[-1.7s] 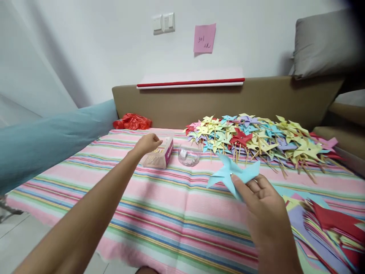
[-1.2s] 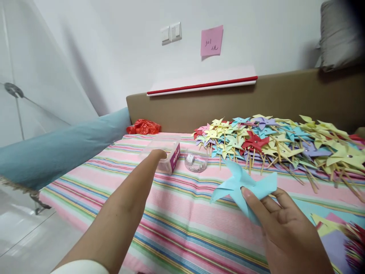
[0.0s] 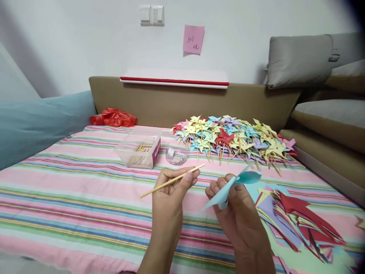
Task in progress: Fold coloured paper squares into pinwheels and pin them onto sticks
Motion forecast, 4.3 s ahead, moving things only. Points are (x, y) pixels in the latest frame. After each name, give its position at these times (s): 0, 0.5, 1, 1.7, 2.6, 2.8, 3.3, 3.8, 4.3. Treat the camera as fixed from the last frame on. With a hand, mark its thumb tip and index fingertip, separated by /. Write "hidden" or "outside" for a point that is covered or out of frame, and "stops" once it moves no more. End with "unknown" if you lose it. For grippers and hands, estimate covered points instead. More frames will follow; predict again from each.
light blue paper pinwheel: (233, 185) (243, 191) (263, 208) (239, 201) (238, 192) (236, 180) (186, 154) (176, 152) (232, 103)
thin wooden stick: (172, 181) (187, 166) (222, 181) (230, 184) (236, 183) (209, 186) (189, 176) (183, 173) (233, 129)
left hand: (192, 173)/(185, 176) (193, 177)/(199, 169) (207, 195)/(212, 208) (205, 198)/(220, 201) (195, 193)/(205, 202) (198, 193)/(210, 192) (194, 177)/(197, 176) (191, 174)/(192, 173) (202, 184)/(205, 183)
right hand: (229, 183)/(225, 181) (238, 186)/(236, 189) (254, 196)/(256, 203) (242, 191)/(244, 194) (236, 189)/(243, 185) (234, 179)/(241, 171) (199, 186)/(196, 199) (188, 192)/(188, 207) (230, 139)/(227, 152)

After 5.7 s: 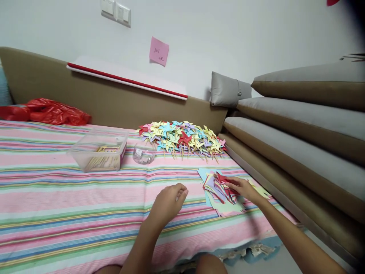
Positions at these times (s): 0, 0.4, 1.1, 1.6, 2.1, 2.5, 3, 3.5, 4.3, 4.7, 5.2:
red paper square: (228, 181) (228, 181) (232, 176) (228, 181) (230, 182) (234, 176) (239, 167) (181, 166) (163, 167) (167, 165) (172, 165)
left hand: (187, 190)/(189, 194) (187, 194)/(189, 198) (185, 195)/(186, 200) (184, 198)/(185, 202) (184, 200)/(185, 203) (184, 202)/(185, 206) (184, 203)/(184, 206) (173, 171)/(175, 169) (165, 169)/(160, 167) (169, 169)/(166, 169) (173, 172)/(171, 169)
right hand: (226, 183)/(223, 180) (228, 181)/(224, 182) (238, 173)/(236, 168) (228, 181)/(229, 179) (232, 182)/(233, 169) unknown

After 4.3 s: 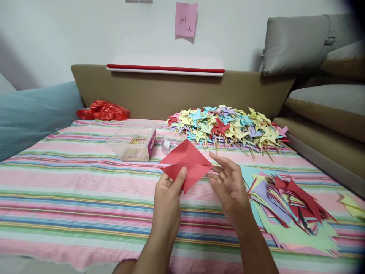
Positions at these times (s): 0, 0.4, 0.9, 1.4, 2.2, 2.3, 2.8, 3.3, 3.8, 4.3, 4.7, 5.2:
red paper square: (186, 164) (192, 162) (199, 162) (198, 162) (196, 162) (196, 162) (200, 177) (207, 170) (195, 168) (183, 164) (192, 165) (197, 166)
left hand: (188, 167)/(184, 163) (194, 168)/(190, 167) (200, 172)/(198, 167) (199, 171)/(196, 166) (200, 172)/(196, 166) (200, 172)/(196, 167) (202, 184)/(199, 172) (206, 180)/(199, 175) (194, 170)/(187, 174) (181, 165)/(177, 170) (189, 167)/(182, 173) (195, 170)/(189, 175)
right hand: (211, 177)/(214, 159) (201, 179)/(199, 177) (205, 173)/(205, 175) (203, 173)/(204, 178) (202, 172)/(203, 178) (201, 173)/(204, 177) (200, 180)/(196, 177) (208, 167)/(202, 164) (209, 168)/(200, 163) (191, 184)/(193, 178) (199, 174)/(198, 175) (199, 173)/(202, 174)

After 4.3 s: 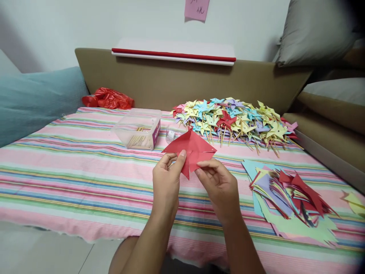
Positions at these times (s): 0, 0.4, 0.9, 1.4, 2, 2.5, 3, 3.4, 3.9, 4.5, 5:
red paper square: (189, 151) (197, 152) (202, 154) (203, 152) (208, 161) (221, 155) (209, 155) (197, 152) (201, 151) (207, 153) (207, 153)
left hand: (187, 151)/(182, 156) (195, 154)/(188, 160) (200, 157)/(194, 162) (204, 159)/(195, 159) (209, 165)/(194, 168) (213, 169)/(201, 155) (206, 157)/(204, 161) (196, 152)/(192, 157) (200, 155)/(197, 160) (206, 158)/(202, 164) (205, 158)/(201, 163)
right hand: (196, 170)/(198, 164) (204, 161)/(203, 162) (204, 160)/(207, 162) (204, 160)/(207, 163) (216, 166)/(211, 158) (219, 158)/(216, 157) (208, 158)/(205, 157) (207, 165)/(227, 152) (209, 164)/(207, 165) (207, 161)/(210, 164) (206, 162)/(209, 163)

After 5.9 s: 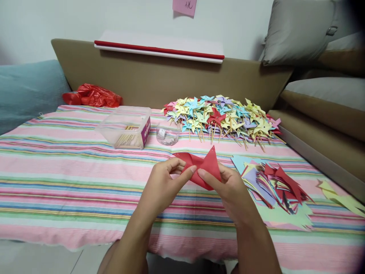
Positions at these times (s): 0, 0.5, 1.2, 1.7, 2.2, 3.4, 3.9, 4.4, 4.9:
red paper square: (200, 167) (199, 158) (200, 159) (203, 156) (194, 154) (191, 152) (193, 152) (188, 152) (188, 157)
left hand: (197, 167)/(188, 179) (185, 152)/(190, 149) (186, 163)/(194, 157) (200, 159)/(195, 154) (193, 153)/(191, 156) (194, 155)/(191, 153) (194, 156)/(192, 159) (192, 155)/(188, 160) (193, 156)/(187, 166)
right hand: (200, 169)/(196, 167) (200, 159)/(196, 158) (199, 160)/(196, 162) (204, 154)/(200, 154) (199, 155)/(195, 154) (195, 158)/(196, 162) (196, 158)/(196, 162) (192, 162)/(192, 162) (190, 170)/(191, 169)

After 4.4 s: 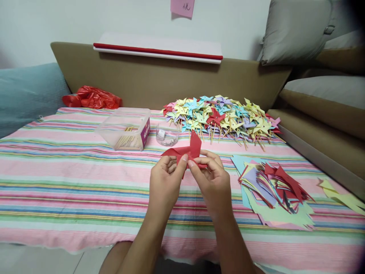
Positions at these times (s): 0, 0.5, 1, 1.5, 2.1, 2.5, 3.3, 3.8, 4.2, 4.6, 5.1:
red paper square: (188, 153) (187, 158) (193, 159) (194, 162) (201, 172) (187, 162) (182, 160) (179, 160) (183, 161) (191, 162) (174, 156)
left hand: (192, 156)/(188, 161) (192, 157)/(186, 167) (196, 161)/(187, 172) (195, 162)/(183, 174) (194, 167)/(196, 174) (178, 158)/(187, 163) (166, 158)/(186, 165) (164, 157)/(184, 163) (169, 158)/(186, 165) (182, 162)/(189, 165) (169, 151)/(175, 158)
right hand: (191, 163)/(192, 163) (190, 171)/(191, 170) (197, 163)/(197, 162) (210, 157)/(204, 156) (177, 139)/(180, 140) (167, 138)/(169, 138) (170, 143)/(172, 141) (169, 145)/(171, 143) (168, 144)/(171, 143) (166, 131)/(166, 130) (203, 167)/(206, 169)

